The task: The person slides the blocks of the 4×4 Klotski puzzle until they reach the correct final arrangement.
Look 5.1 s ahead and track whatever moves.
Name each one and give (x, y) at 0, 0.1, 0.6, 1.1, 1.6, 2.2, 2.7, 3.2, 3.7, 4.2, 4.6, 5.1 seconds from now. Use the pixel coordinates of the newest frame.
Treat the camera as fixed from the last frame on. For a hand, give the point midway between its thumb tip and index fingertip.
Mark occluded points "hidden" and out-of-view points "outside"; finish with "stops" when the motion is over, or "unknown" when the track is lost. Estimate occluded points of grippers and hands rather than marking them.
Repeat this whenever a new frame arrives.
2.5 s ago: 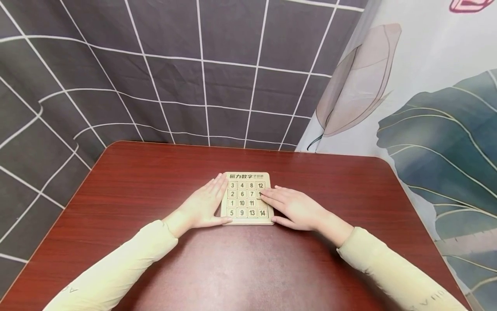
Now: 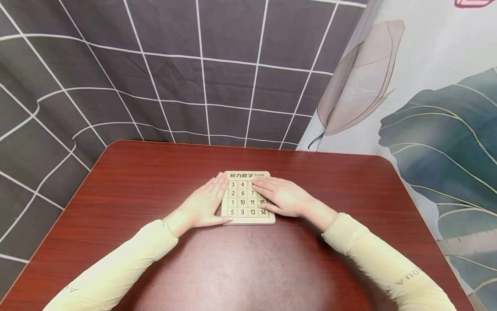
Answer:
right hand: (260, 197) (262, 197) (266, 196) (251, 196) (259, 196) (243, 196) (245, 196) (247, 198) (241, 205) (240, 197) (240, 202) (240, 216)

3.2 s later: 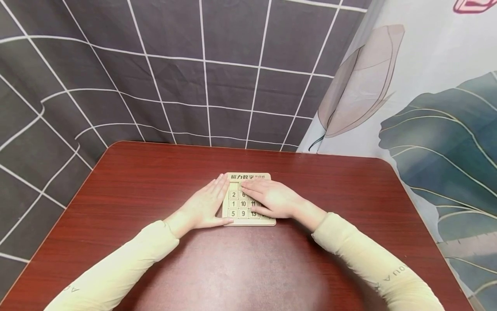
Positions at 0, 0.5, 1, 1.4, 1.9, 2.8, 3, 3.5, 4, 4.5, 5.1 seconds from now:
right hand: (248, 200) (242, 206) (241, 198) (241, 203) (241, 217) (240, 210) (240, 217) (241, 221) (240, 214) (245, 215) (246, 226)

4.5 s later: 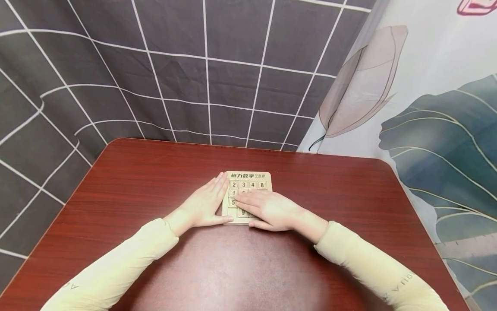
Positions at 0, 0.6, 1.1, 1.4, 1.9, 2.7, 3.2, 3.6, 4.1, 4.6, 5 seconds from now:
wooden tile number 9: (243, 213) (241, 212) (233, 212) stops
right hand: (245, 214) (246, 225) (243, 224) (257, 224) (260, 225) (260, 227) (275, 227) (270, 227) (269, 223) (272, 221) (273, 228)

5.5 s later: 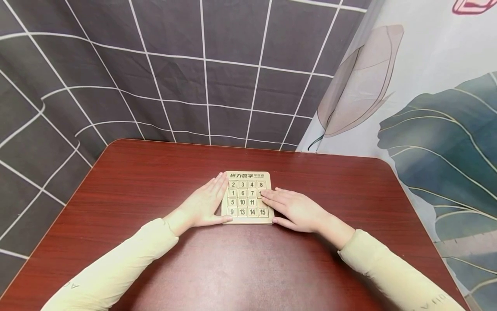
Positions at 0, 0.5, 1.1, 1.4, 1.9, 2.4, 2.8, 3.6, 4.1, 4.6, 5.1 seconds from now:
right hand: (270, 211) (269, 212) (269, 206) (267, 196) unknown

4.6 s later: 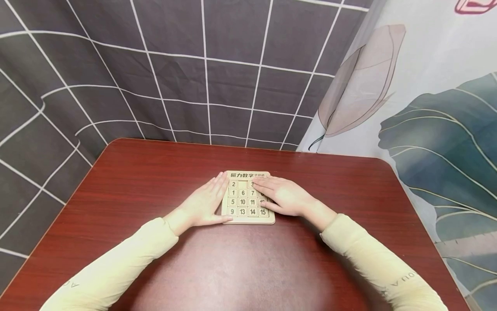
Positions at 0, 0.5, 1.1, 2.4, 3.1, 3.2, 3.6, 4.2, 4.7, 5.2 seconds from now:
right hand: (259, 195) (242, 196) (251, 196) (241, 196) (241, 212) (241, 210) (241, 208) (241, 220) (243, 216) (250, 224)

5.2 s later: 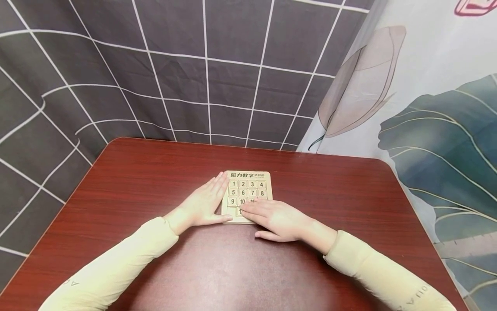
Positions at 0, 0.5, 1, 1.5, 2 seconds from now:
wooden tile number 14: hidden hidden (253, 212) (243, 211) (243, 212)
wooden tile number 13: (242, 211) (233, 211) stops
right hand: (250, 224) (242, 224) (261, 225) (252, 225) (261, 225)

